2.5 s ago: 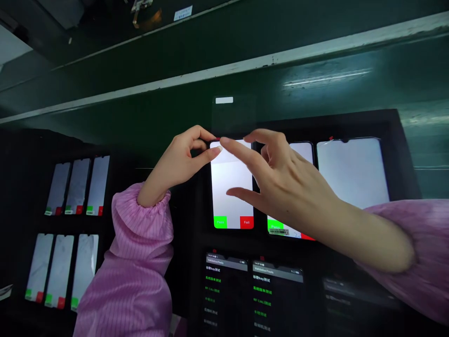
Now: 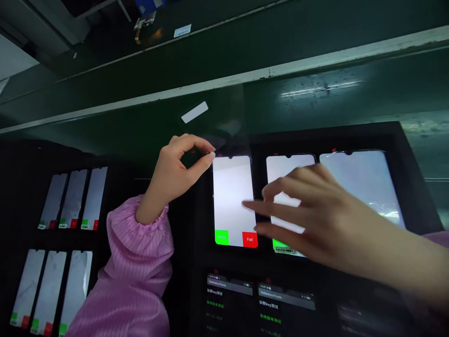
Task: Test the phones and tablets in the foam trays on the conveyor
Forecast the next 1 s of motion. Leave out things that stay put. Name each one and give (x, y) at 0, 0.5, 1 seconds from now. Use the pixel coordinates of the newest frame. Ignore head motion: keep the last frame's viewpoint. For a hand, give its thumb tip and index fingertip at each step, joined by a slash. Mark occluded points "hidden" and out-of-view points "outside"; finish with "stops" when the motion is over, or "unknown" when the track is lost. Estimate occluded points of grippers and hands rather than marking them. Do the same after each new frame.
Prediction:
right hand: (258, 217)/(247, 205) (247, 281)/(257, 261) (353, 184)/(289, 191)

